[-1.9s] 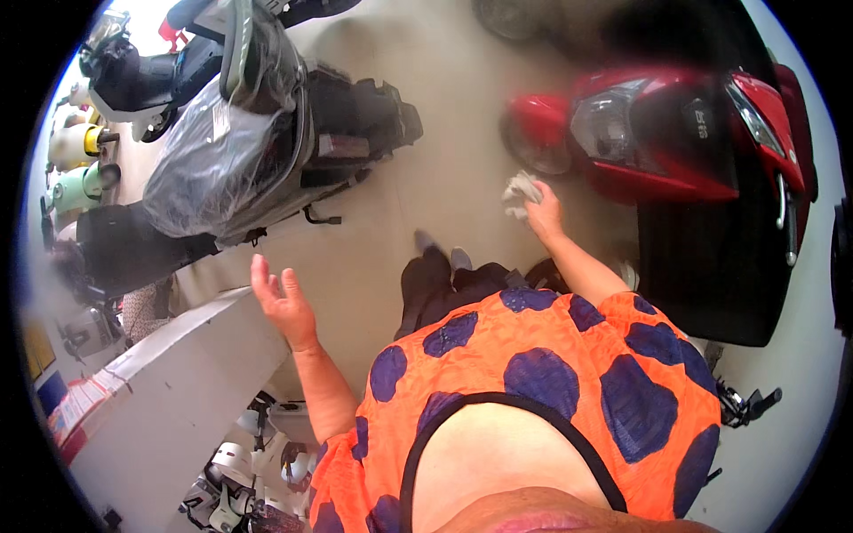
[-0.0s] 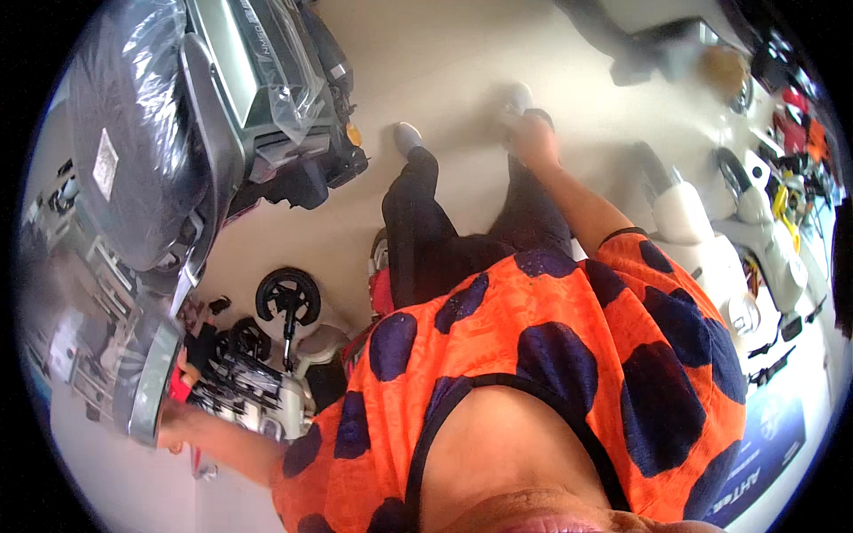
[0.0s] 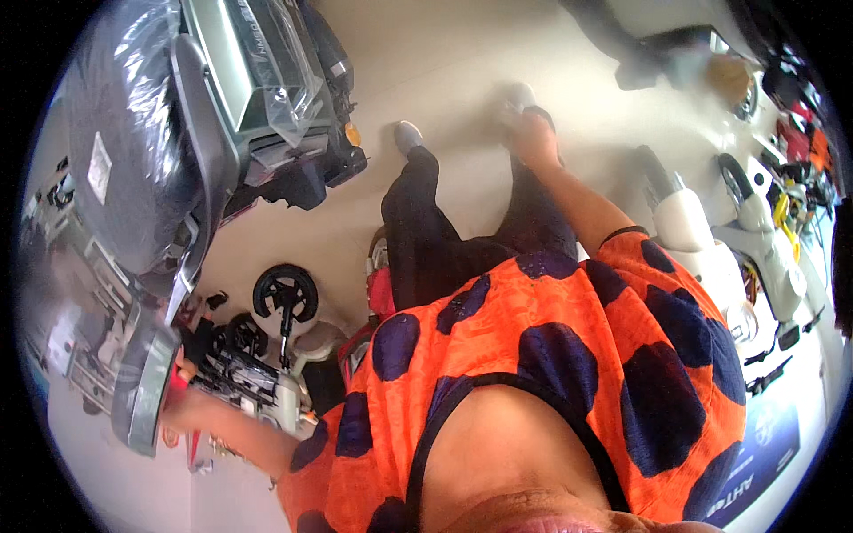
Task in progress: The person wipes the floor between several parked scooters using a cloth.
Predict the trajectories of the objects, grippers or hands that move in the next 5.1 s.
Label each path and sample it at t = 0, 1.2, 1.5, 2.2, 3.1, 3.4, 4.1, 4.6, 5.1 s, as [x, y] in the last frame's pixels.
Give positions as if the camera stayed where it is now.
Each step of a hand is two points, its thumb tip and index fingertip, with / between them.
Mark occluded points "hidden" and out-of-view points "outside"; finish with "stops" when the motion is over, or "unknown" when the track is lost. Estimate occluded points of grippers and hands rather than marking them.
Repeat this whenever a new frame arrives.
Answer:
crumpled grey-white cloth: [513, 113] [443, 60] [467, 48] [419, 92] [333, 98] [344, 119] [339, 120] [369, 121] [379, 63]
left hand: [155, 395]/[155, 384] [404, 173]/[395, 149] [408, 176]/[401, 152] [423, 137]/[420, 116] [340, 88]/[328, 91] [337, 114]/[328, 120] [335, 116]/[324, 123] [363, 106]/[348, 111] [390, 55]/[370, 51]
right hand: [517, 135]/[519, 119] [460, 81]/[446, 80] [463, 75]/[453, 67] [433, 102]/[421, 102] [486, 33]/[478, 20] [489, 35]/[481, 23] [483, 32]/[474, 20] [484, 31]/[475, 19] outside

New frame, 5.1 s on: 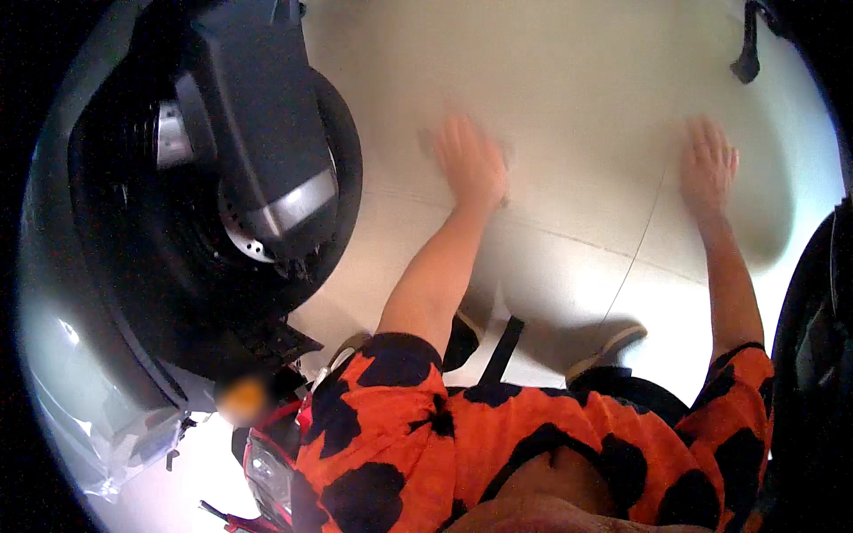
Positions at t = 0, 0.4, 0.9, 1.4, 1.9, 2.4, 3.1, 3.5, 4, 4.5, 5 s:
crumpled grey-white cloth: [464, 149] [457, 156] [362, 92] [346, 28] [549, 40] [358, 68] [671, 67] outside [665, 142] [647, 137] [767, 245]
left hand: [488, 144]/[461, 120] [485, 159]/[462, 133] [364, 75]/[352, 84] [347, 0]/[345, 6] [568, 37]/[553, 6] [363, 49]/[351, 56] [683, 116]/[700, 86] outside [676, 160]/[673, 125] [567, 58]/[544, 27] [569, 53]/[549, 21]
right hand: [690, 146]/[692, 118] [690, 155]/[691, 125] [692, 166]/[692, 133] [696, 172]/[697, 141] [694, 167]/[694, 135] [688, 176]/[690, 143] [690, 172]/[692, 140] [686, 163]/[689, 135] [700, 152]/[708, 136] [611, 161]/[621, 139] [755, 233]/[770, 235]

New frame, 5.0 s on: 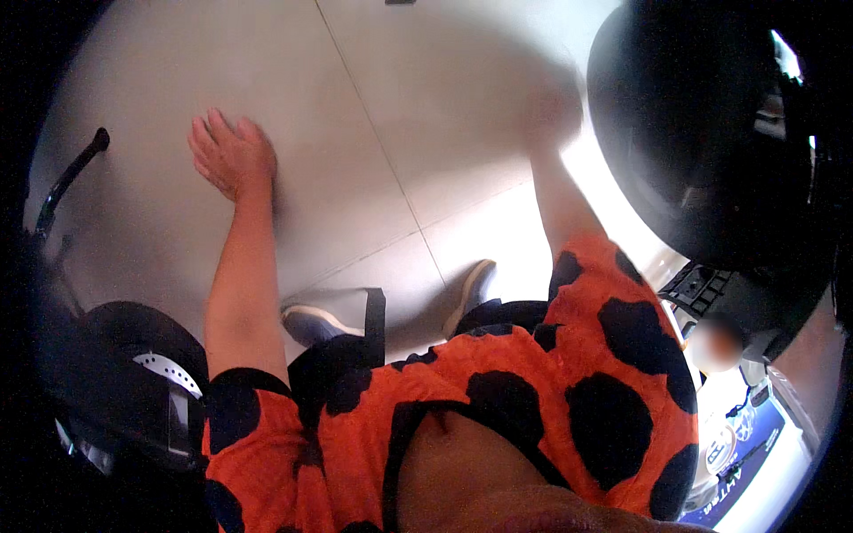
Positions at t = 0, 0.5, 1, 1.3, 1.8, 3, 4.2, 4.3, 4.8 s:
crumpled grey-white cloth: [549, 100] outside outside [566, 22] outside outside outside outside [269, 38]
left hand: [240, 121]/[210, 108] [256, 127]/[223, 113] [257, 129]/[225, 113] [254, 134]/[222, 118] [262, 135]/[228, 119] [259, 134]/[225, 119] [254, 134]/[220, 120] [255, 134]/[221, 121] [259, 129]/[225, 115]
right hand: [528, 101]/[546, 90] outside outside [564, 15]/[577, 22] outside outside outside outside [355, 10]/outside

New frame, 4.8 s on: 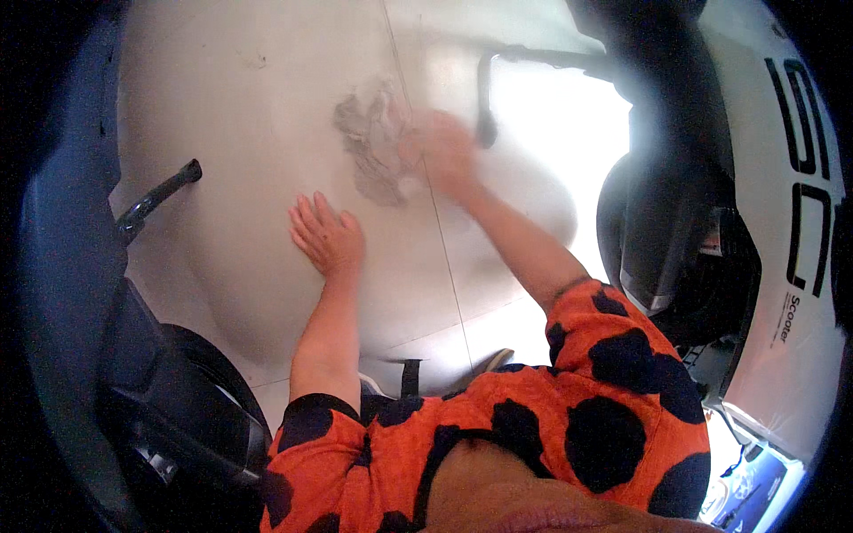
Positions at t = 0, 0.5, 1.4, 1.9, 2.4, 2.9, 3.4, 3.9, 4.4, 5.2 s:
crumpled grey-white cloth: [373, 140] [383, 128] [462, 17] [183, 100] [299, 70] [450, 214] [393, 183] [392, 170] [403, 137] [472, 254]
left hand: [345, 213]/[319, 191] [391, 188]/[364, 158] [456, 42]/[462, 24] [218, 80]/[200, 80] [316, 97]/[313, 80] [438, 243]/[449, 225] [391, 217]/[388, 202] [398, 198]/[394, 169] [407, 175]/[412, 148] [382, 236]/[366, 214]
right hand: [444, 135]/[441, 116] [521, 135]/[535, 118] [524, 136]/[535, 121] [523, 141]/[536, 123] [517, 141]/[531, 122] [512, 126]/[528, 108] [518, 130]/[530, 110] [520, 128]/[530, 114] [486, 256]/[489, 238] [437, 295]/[446, 270]

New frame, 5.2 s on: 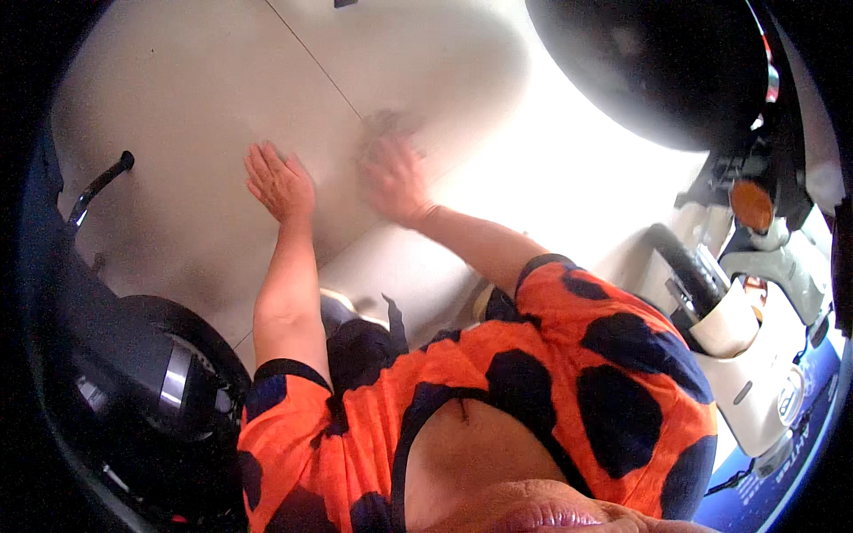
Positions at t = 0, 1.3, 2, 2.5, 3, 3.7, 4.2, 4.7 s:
crumpled grey-white cloth: [389, 137] [519, 127] [544, 82] [433, 182] [513, 188] [576, 282] [611, 199] [510, 231]
left hand: [285, 155]/[261, 142] [287, 166]/[265, 146] [282, 159]/[261, 143] [274, 147]/[255, 128] [428, 189]/[435, 127] [413, 200]/[415, 126] [408, 198]/[410, 124] [415, 201]/[416, 128]
right hand: [366, 194]/[360, 163] [495, 160]/[509, 134] [525, 86]/[539, 73] [439, 228]/[433, 204] [503, 229]/[500, 216] [571, 276]/[581, 280] [611, 201]/[617, 200] [521, 249]/[516, 241]

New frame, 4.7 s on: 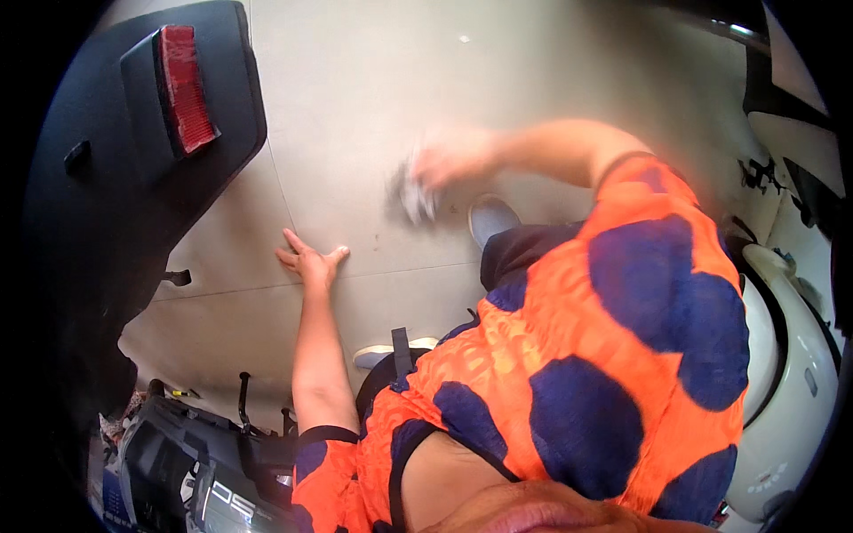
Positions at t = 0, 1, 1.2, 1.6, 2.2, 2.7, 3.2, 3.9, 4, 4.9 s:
crumpled grey-white cloth: [414, 189] [357, 151] [399, 277] [272, 147] [285, 221] [352, 133] [230, 196] [156, 160] [157, 167] [195, 131]
left hand: [345, 249]/[284, 228] [316, 258]/[276, 246] [314, 315]/[282, 296] [332, 426]/[297, 410] [320, 403]/[288, 383] [313, 323]/[291, 310] [255, 284]/[240, 289] [261, 286]/[245, 289] stops
right hand: [448, 184]/[435, 184] [401, 167]/[382, 170] [436, 274]/[421, 279] [301, 146]/[288, 141] [310, 200]/[296, 199] [380, 159]/[355, 146] [255, 203]/[238, 196] [176, 180]/[170, 165] [176, 188]/[168, 177] [217, 150]/[205, 134]

